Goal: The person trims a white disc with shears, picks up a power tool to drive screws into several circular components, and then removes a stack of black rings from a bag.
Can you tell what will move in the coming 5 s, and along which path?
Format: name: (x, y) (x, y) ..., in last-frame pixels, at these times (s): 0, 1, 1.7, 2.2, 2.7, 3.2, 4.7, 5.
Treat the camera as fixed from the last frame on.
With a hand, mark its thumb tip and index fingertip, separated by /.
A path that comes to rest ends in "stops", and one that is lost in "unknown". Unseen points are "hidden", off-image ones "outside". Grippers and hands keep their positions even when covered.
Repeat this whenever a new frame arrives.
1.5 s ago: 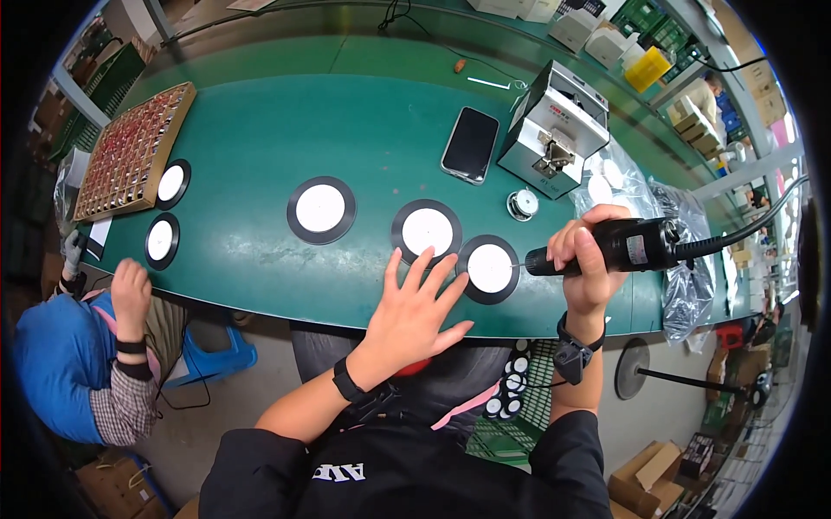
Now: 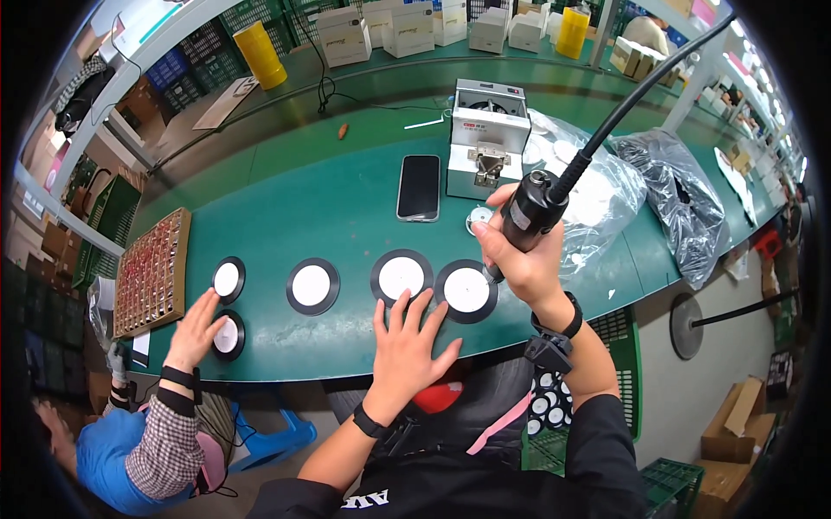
black electric screwdriver: (526, 221) (576, 164) (570, 227) (599, 276) (578, 269) (569, 247) (562, 254) (563, 247)
black-rimmed white disc: (466, 291) (466, 291) (466, 291) (483, 309) (481, 308) (483, 300) (481, 298) (478, 294)
left hand: (455, 342)/(444, 306) (452, 341)/(443, 306) (475, 326)/(458, 287) (467, 343)/(474, 322) (472, 349)/(477, 324) (498, 332)/(494, 301) (492, 330)/(494, 298) (499, 322)/(500, 292)
right hand: (478, 228)/(491, 206) (537, 149)/(550, 144) (534, 218)/(544, 202) (567, 265)/(578, 246) (536, 269)/(552, 256) (518, 250)/(532, 233) (514, 258)/(532, 243) (528, 241)/(539, 228)

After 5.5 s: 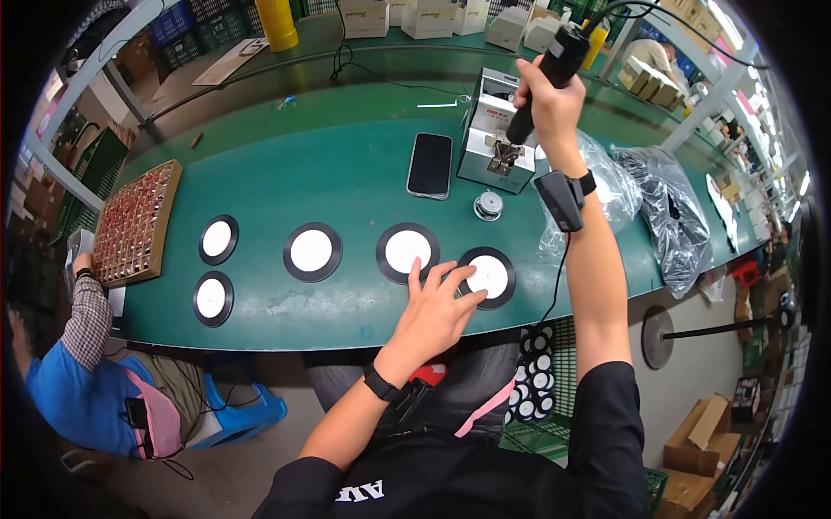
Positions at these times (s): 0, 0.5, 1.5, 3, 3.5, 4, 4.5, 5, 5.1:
black electric screwdriver: (548, 80) (587, 225) (619, 273) (576, 243) (548, 252) (592, 144) (569, 133) (561, 268) (556, 267)
black-rimmed white disc: (408, 252) (408, 252) (408, 252) (459, 274) (460, 274) (456, 277) stops
left hand: (468, 308)/(482, 294) (472, 309)/(482, 294) (485, 334)/(496, 307) (468, 312)/(470, 286) (469, 313)/(473, 287) (450, 315)/(458, 298) stops
right hand: (522, 57)/(534, 59) (558, 210)/(567, 197) (600, 253)/(609, 238) (550, 234)/(557, 216) (494, 259)/(513, 246) (560, 122)/(562, 94) (551, 104)/(552, 99) (539, 260)/(545, 236) (532, 258)/(539, 239)

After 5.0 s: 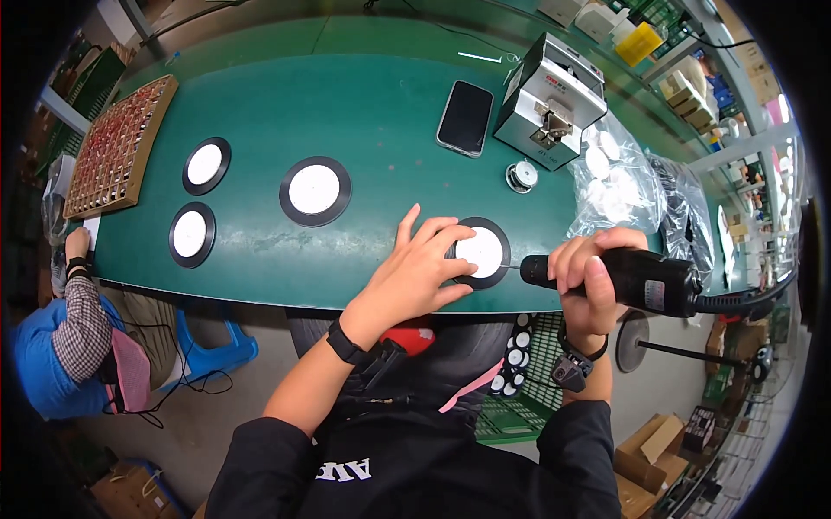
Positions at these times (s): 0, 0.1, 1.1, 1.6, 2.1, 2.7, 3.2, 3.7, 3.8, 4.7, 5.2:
black electric screwdriver: (613, 278) (608, 274) (635, 75) (618, 216) (596, 211) (651, 103) (634, 175) (618, 224) (614, 224) (664, 370) (668, 133)
black-rimmed white disc: (476, 252) (477, 252) (478, 238) (478, 238) (480, 237) (489, 239) (488, 240) (489, 240) (489, 242) (563, 343) hidden
black-rimmed white disc: (314, 189) (314, 189) (314, 189) (314, 189) (314, 189) (314, 189) (314, 189) (314, 189) (314, 189) (314, 189) (420, 235)
left hand: (463, 292)/(470, 274) (463, 292)/(470, 274) (464, 270)/(480, 261) (467, 271)/(477, 259) (474, 276)/(483, 254) (470, 270)/(484, 255) (474, 272)/(484, 258) (474, 274)/(484, 260) (475, 274)/(484, 260) (464, 291)/(471, 267) (432, 274)/(425, 251)
right hand: (593, 262)/(603, 238) (585, 258)/(595, 238) (614, 43)/(619, 48) (600, 190)/(607, 175) (564, 193)/(573, 191) (635, 69)/(635, 67) (626, 139)/(625, 120) (605, 198)/(613, 181) (599, 198)/(607, 187) (691, 370)/(710, 341) (660, 99)/(666, 96)

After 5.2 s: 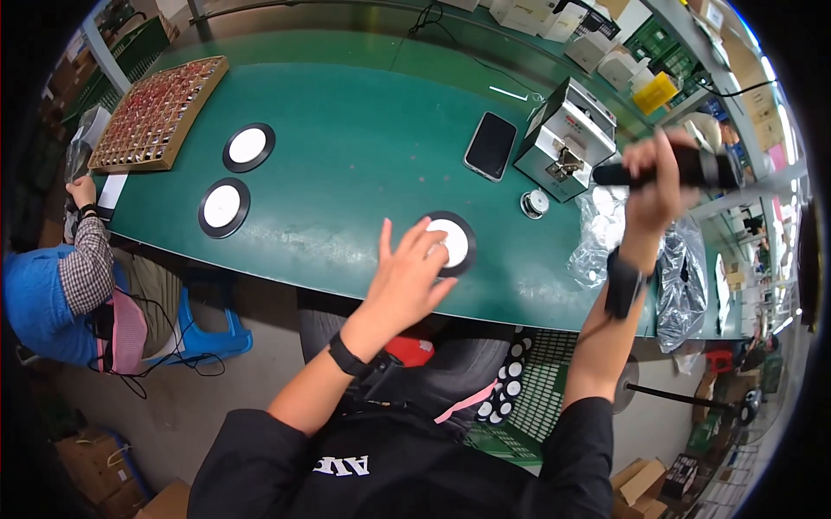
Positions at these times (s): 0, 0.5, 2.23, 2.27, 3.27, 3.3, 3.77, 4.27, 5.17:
black electric screwdriver: (666, 170) (641, 201) (628, 224) (619, 233) (656, 138) (651, 128) (627, 234) (601, 251) (641, 147)
black-rimmed white disc: (443, 244) (476, 255) (482, 257) (480, 258) (488, 256) (487, 255) (493, 260) stops
left hand: (448, 281)/(446, 259) (471, 291)/(484, 271) (473, 289)/(482, 271) (473, 290)/(482, 270) (473, 286)/(489, 277) (471, 286)/(488, 277) (473, 286)/(488, 278) (484, 290)/(494, 275) (476, 290)/(492, 282)
right hand: (661, 141)/(667, 139) (637, 174)/(640, 161) (634, 190)/(635, 179) (625, 200)/(627, 188) (647, 106)/(649, 105) (644, 100)/(646, 101) (620, 205)/(627, 190) (579, 228)/(590, 222) (636, 121)/(639, 118)

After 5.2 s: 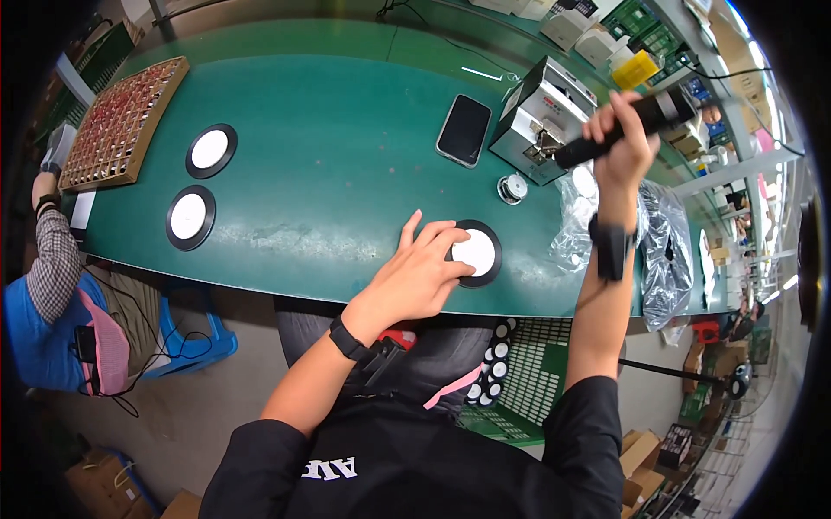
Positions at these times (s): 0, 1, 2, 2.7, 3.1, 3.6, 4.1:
black electric screwdriver: (625, 128) (593, 229) (621, 97) (584, 279) (583, 286) (653, 91) (646, 125)
black-rimmed white disc: (190, 217) (190, 217) (457, 250) (464, 255) stops
left hand: (453, 282)/(468, 273) (468, 301)/(476, 276) (453, 292)/(459, 268) (462, 296)/(469, 277) stops
right hand: (619, 101)/(622, 98) (583, 214)/(592, 201) (607, 69)/(613, 75) (559, 266)/(573, 247) (566, 278)/(578, 256) (665, 69)/(669, 73) (650, 92)/(645, 87)

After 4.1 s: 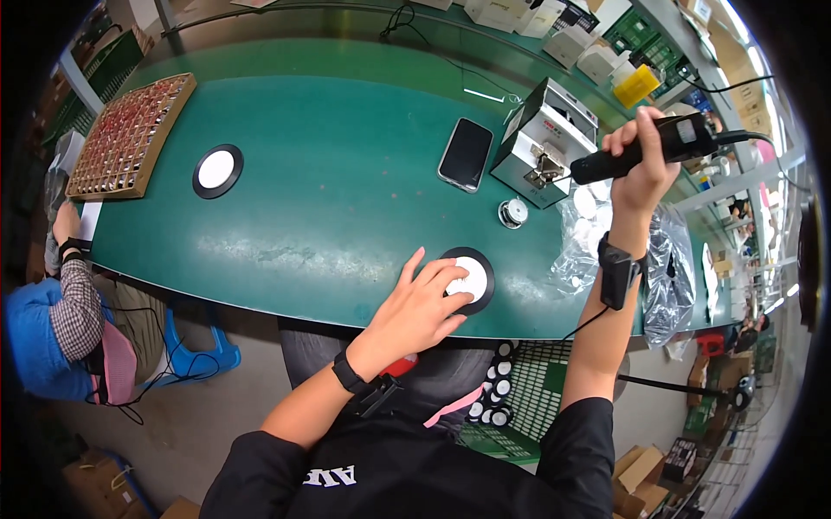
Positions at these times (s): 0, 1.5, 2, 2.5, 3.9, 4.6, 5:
black electric screwdriver: (643, 149) (596, 189) (606, 191) (598, 179) (590, 162) (596, 175) (599, 158)
right hand: (647, 115)/(642, 110) (581, 161)/(584, 158) (594, 162)/(595, 159) (583, 153)/(589, 156) (569, 135)/(577, 140) (578, 151)/(587, 156) (582, 132)/(590, 129)

